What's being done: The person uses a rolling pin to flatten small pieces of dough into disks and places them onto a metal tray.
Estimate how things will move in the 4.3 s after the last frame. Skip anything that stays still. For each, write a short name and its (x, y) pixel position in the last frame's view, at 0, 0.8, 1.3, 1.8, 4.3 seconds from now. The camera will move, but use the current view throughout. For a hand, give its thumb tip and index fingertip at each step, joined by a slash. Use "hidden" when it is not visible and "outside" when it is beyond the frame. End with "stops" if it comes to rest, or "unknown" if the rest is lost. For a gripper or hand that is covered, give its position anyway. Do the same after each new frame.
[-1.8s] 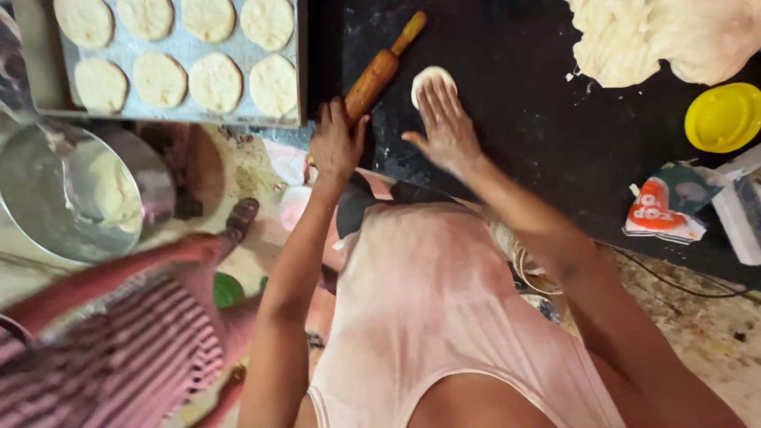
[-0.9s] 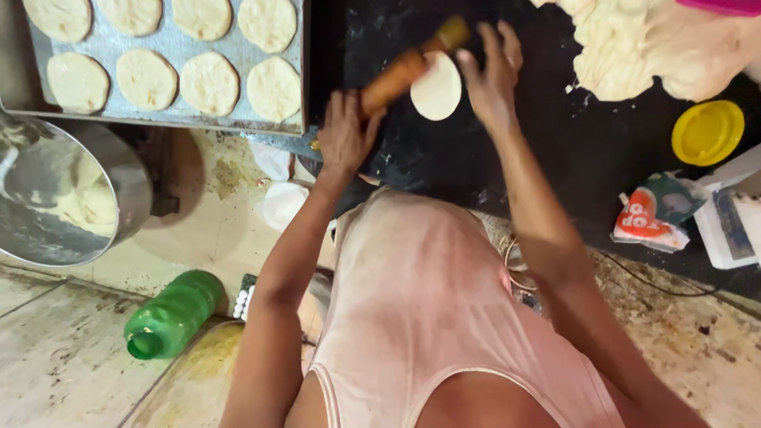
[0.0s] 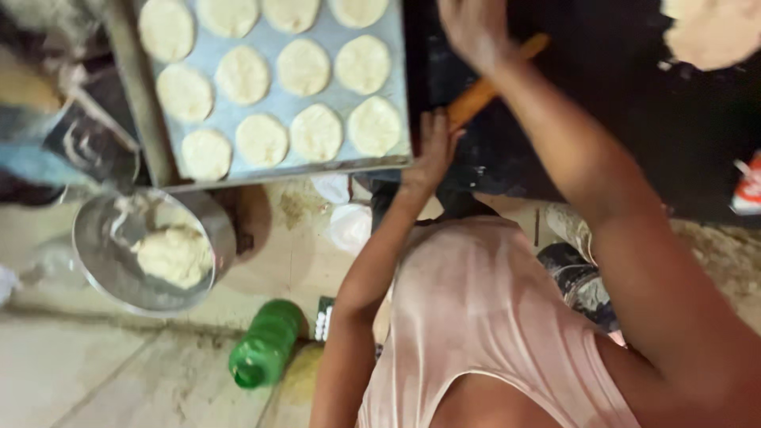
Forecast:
wooden rolling pin: (471, 101) (465, 89) (463, 79) (459, 87) (466, 72)
small dough piece: hidden (562, 105) (527, 63) (516, 47) (534, 88)
left hand: (459, 132)/(438, 111) (459, 124)/(432, 106) (458, 120)/(431, 102) (455, 121)/(427, 104) (464, 99)/(438, 78)
right hand: (441, 9)/(445, 12) (545, 120)/(563, 78) (535, 84)/(533, 56) (525, 63)/(512, 48) unknown

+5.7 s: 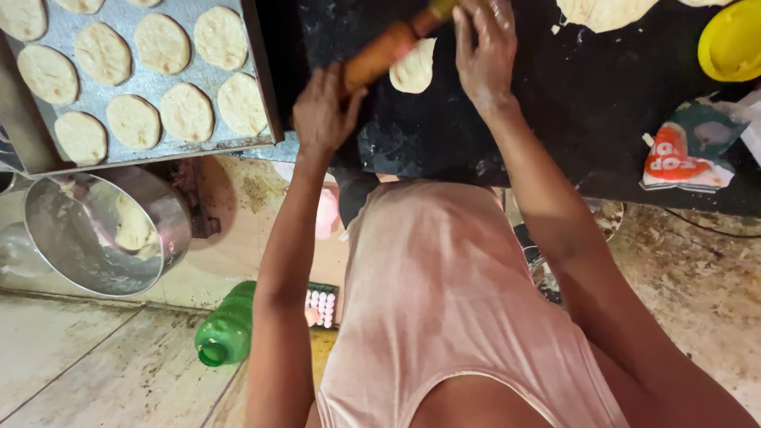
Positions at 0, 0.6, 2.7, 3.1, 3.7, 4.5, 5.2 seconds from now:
wooden rolling pin: (378, 56) (393, 97) (356, 91) (348, 73) (341, 72) (350, 79) (399, 33)
small dough piece: hidden hidden hidden hidden (408, 50) (422, 87) (417, 65)
left hand: (363, 90)/(336, 63) (380, 107)/(358, 67) (348, 120)/(326, 97) (341, 110)/(313, 89) (338, 105)/(305, 89) (351, 107)/(317, 92) (392, 35)/(358, 8)
right hand: (460, 17)/(462, 12) (449, 37)/(453, 28) outside outside (423, 48)/(405, 19) (383, 136)/(397, 81) (450, 0)/outside

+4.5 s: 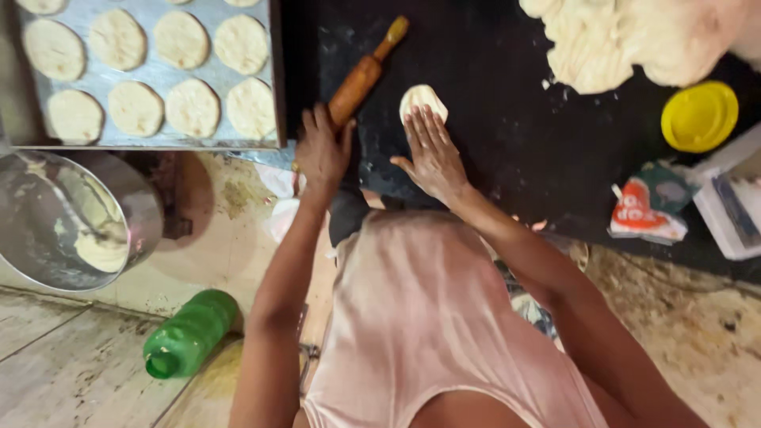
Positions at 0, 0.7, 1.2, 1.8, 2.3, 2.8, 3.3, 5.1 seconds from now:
wooden rolling pin: (354, 90) (406, 51) (334, 86) (335, 111) (348, 96) (350, 82) (350, 85) (335, 100)
small dough piece: (422, 107) (419, 86) (411, 96) hidden hidden hidden hidden hidden
left hand: (351, 116)/(320, 98) (399, 55)/(369, 26) (340, 119)/(310, 102) (348, 122)/(332, 107) (346, 133)/(334, 114) (346, 114)/(318, 88) (342, 116)/(311, 94) (338, 126)/(323, 112)
right hand: (381, 148)/(400, 98) (455, 32)/(454, 25) (410, 92)/(416, 80) unknown

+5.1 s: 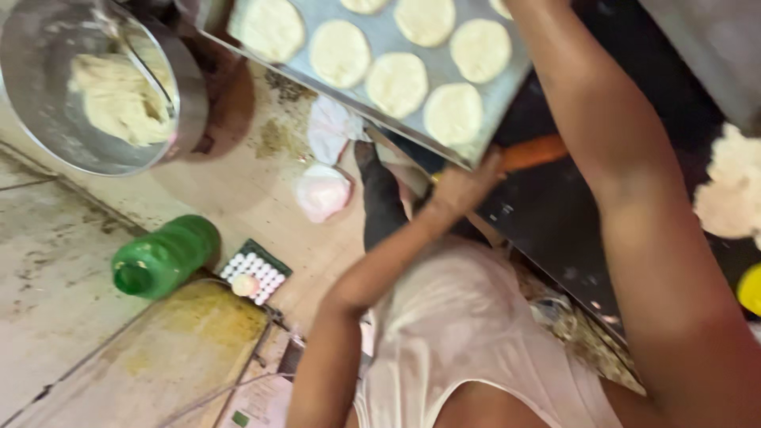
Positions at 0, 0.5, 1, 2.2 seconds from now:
wooden rolling pin: (529, 153) (521, 164) (639, 186) (555, 217)
metal baking tray: (380, 48) (380, 48) (380, 48) (173, 228)
small dough piece: outside outside outside (356, 151)
left hand: (501, 170)/(496, 151) (487, 178)/(488, 166) (561, 188)/(576, 153) (170, 331)/(160, 321)

